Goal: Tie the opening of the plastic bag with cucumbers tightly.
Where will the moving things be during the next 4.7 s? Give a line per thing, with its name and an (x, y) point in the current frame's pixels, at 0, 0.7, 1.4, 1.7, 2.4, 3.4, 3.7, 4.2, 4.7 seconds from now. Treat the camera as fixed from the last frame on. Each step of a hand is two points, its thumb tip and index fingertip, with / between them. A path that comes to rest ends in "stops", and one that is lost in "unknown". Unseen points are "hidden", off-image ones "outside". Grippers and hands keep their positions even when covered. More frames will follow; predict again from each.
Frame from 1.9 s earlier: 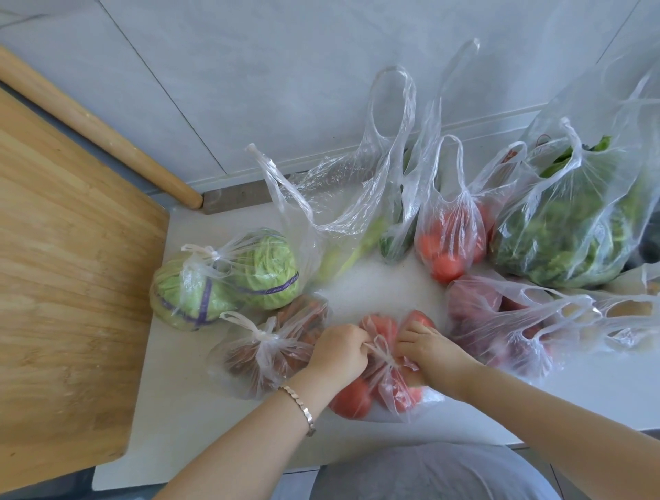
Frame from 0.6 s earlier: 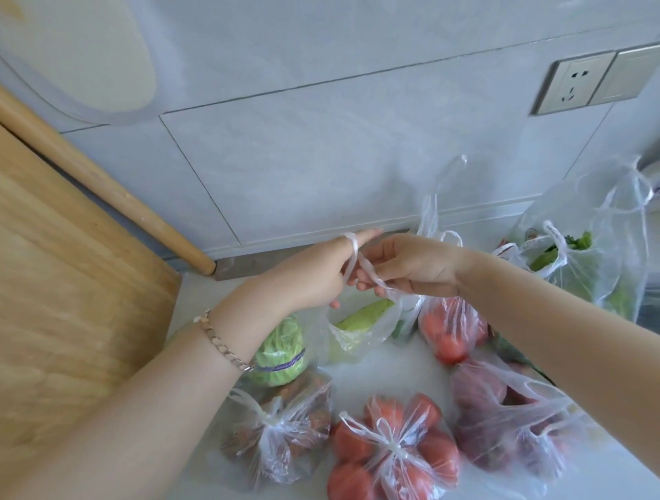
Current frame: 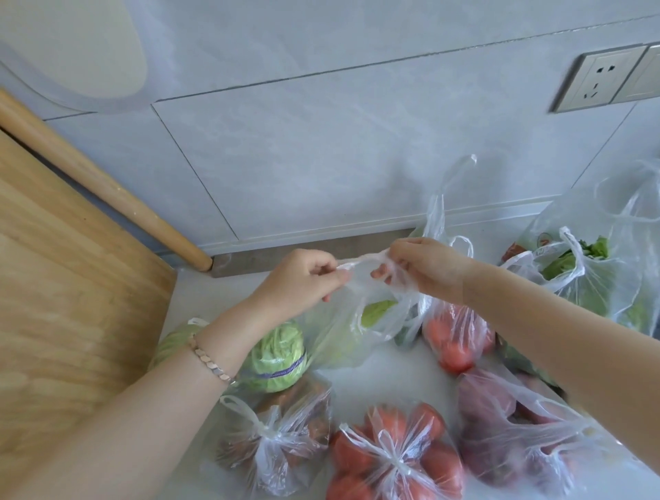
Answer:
clear bag of pale green peppers: (361, 318) (352, 316) (363, 344) (353, 325) (347, 312) (344, 314) (344, 319) (349, 320) (343, 326)
left hand: (352, 270)/(338, 289) (320, 310)/(307, 321) (354, 340)/(343, 305) (349, 299)/(327, 312) (282, 256)/(285, 260) (329, 229)/(338, 222) (362, 229)/(372, 220) (358, 268)/(356, 272) (354, 269)/(354, 282)
right hand: (385, 262)/(392, 263) (399, 258)/(402, 257) (350, 310)/(356, 297) (363, 267)/(379, 267) (395, 223)/(388, 221) (343, 257)/(358, 278) (339, 272)/(360, 289) (355, 261)/(353, 263) (358, 278)/(345, 269)

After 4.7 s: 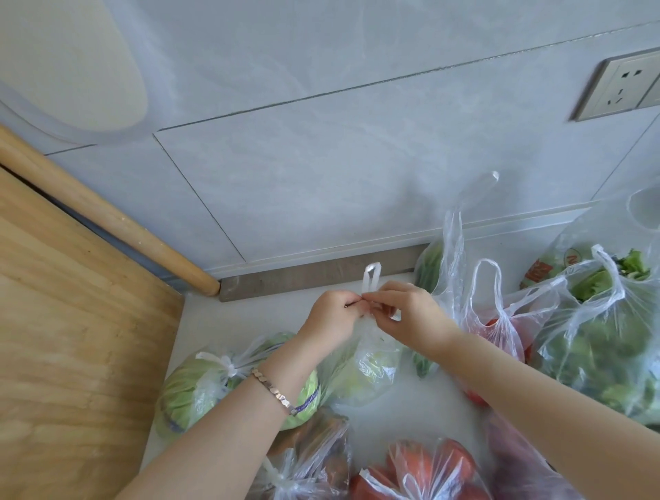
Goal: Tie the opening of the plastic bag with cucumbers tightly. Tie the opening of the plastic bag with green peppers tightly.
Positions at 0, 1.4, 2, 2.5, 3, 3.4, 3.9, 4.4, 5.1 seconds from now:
clear bag of pale green peppers: (361, 365) (365, 368) (365, 377) (376, 387) stops
clear bag of cucumbers: (438, 283) (438, 283) (438, 283) (447, 309) (459, 278) (443, 274) (433, 219) outside outside
left hand: (369, 299)/(370, 312) (370, 309)/(378, 311) (330, 316)/(342, 324) (413, 288)/(427, 265) (436, 235)/(437, 248) (387, 178)/(384, 182) (306, 70)/(318, 87) (427, 304)/(405, 203) (354, 420)/(337, 464)
right hand: (374, 308)/(359, 299) (375, 313)/(368, 309) (388, 338)/(385, 342) (496, 222)/(481, 189) (452, 199)/(461, 175) (478, 141)/(463, 171) (483, 63)/(456, 65) (387, 279)/(366, 295) (477, 391)/(495, 401)

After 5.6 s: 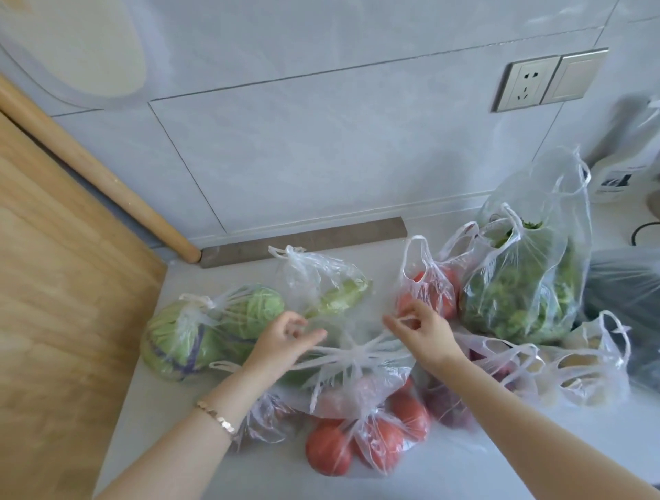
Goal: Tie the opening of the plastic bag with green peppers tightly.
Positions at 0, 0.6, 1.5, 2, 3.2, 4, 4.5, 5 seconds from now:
clear bag of cucumbers: (349, 366) (339, 354) (343, 347) (344, 357) (338, 356) (339, 359) (343, 356) (349, 358)
left hand: (329, 330)/(317, 324) (341, 374)/(336, 339) (357, 303)/(352, 270) (357, 295)/(347, 260) (369, 320)/(368, 327) (371, 329)/(368, 339) (379, 329)/(370, 337) (379, 340)/(370, 340)
right hand: (382, 318)/(394, 318) (340, 369)/(346, 335) (364, 276)/(357, 261) (354, 310)/(343, 319) (365, 312)/(369, 328) (372, 333)/(362, 329) (380, 330)/(372, 327) (374, 341)/(390, 326)

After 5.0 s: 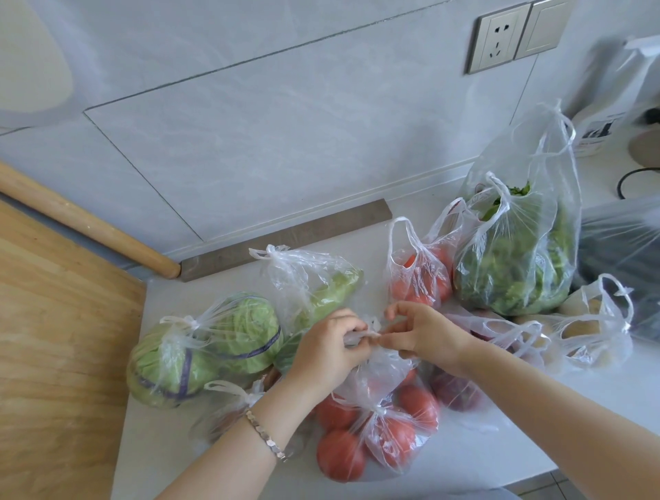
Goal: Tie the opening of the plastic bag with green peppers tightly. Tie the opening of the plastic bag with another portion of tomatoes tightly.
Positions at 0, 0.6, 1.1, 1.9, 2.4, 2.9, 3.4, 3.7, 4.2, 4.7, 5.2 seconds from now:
clear bag of cucumbers: (349, 359) (351, 360) (353, 360) (356, 362) (358, 351) (369, 357) stops
small clear bag of tomatoes: (420, 276) (420, 276) (420, 276) (420, 276) (420, 276) (420, 276) (434, 263) (421, 243) (400, 267) (399, 272) (403, 282)
left hand: (376, 340)/(368, 339) (375, 335)/(380, 346) (377, 337)/(379, 344) (363, 339)/(364, 335) (348, 309)/(328, 344) (372, 284)/(361, 267) (380, 203)/(378, 212) (364, 199)/(375, 205) (407, 237)/(410, 204) (358, 246)/(352, 255) (406, 257)/(404, 242)
right hand: (371, 341)/(387, 323) (381, 342)/(379, 336) (377, 354)/(369, 344) (375, 348)/(386, 359) (388, 330)/(400, 323) (410, 300)/(403, 289) (445, 196)/(461, 208) (440, 185)/(423, 192) (398, 233)/(395, 240) (430, 254)/(442, 248) (409, 251)/(414, 254)

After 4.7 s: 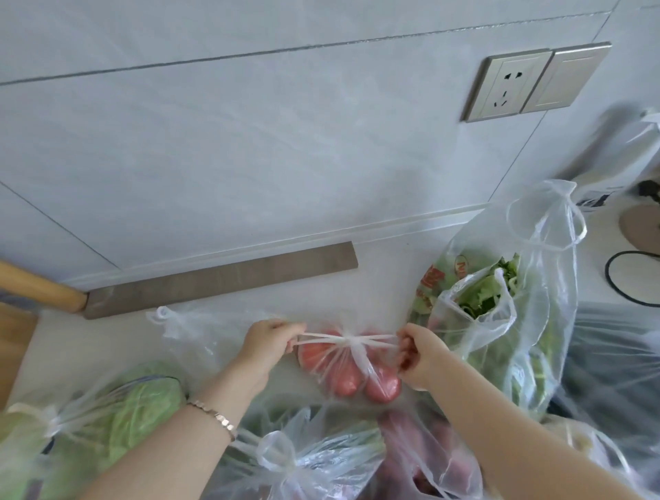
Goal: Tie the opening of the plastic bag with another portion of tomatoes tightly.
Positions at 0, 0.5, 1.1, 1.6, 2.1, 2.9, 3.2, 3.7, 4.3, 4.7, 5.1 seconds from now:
small clear bag of tomatoes: (351, 364) (356, 371) (360, 366) (363, 372) (353, 370) (364, 374) (364, 374) (360, 373) (364, 377) stops
left hand: (305, 320)/(293, 338) (362, 343)/(363, 317) (348, 326)/(309, 337) (371, 337)/(349, 329) (359, 310)/(339, 313) (375, 316)/(373, 299) (372, 334)/(361, 327) (359, 330)/(360, 334) (362, 339)/(355, 349) (355, 334)/(352, 346) (354, 337)/(354, 342)
right hand: (393, 339)/(407, 339) (368, 329)/(374, 332) (401, 318)/(416, 330) (381, 311)/(377, 323) (355, 320)/(346, 324) (364, 324)/(354, 336) (368, 322)/(358, 326) (362, 332)/(358, 313) (361, 341)/(350, 329) (361, 345)/(356, 345) (363, 351)/(364, 342)

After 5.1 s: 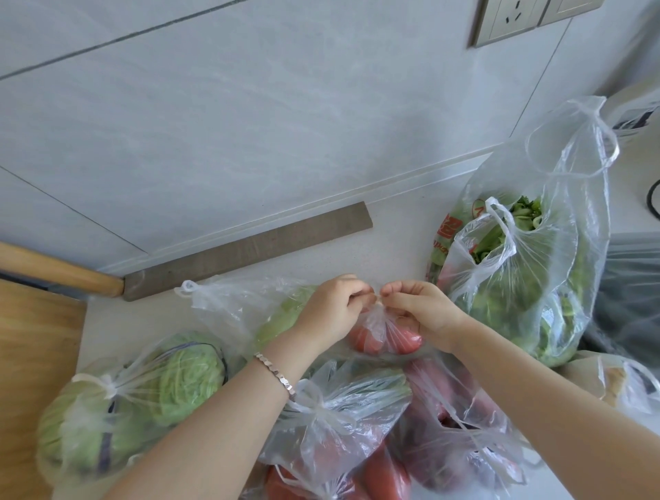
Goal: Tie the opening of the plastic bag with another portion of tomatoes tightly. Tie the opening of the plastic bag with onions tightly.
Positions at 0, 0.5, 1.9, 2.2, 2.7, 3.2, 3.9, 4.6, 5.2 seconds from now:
clear bag of red onions: (454, 425) (454, 425) outside (501, 497) outside outside (487, 439) (484, 465) (479, 465)
left hand: (370, 292)/(371, 297) (369, 299)/(371, 311) (452, 420)/(463, 445) (439, 409)/(445, 406) (399, 401)/(409, 422) (507, 461)/(502, 422) (486, 440)/(464, 462) (432, 366)/(450, 383) (470, 380)/(475, 401)
right hand: (381, 305)/(380, 296) (376, 309)/(378, 312) (499, 446)/(553, 485) (499, 409)/(540, 434) (551, 439)/(537, 465) (492, 457)/(481, 451) (475, 337)/(502, 357) (503, 358)/(494, 371) (468, 403)/(459, 413)

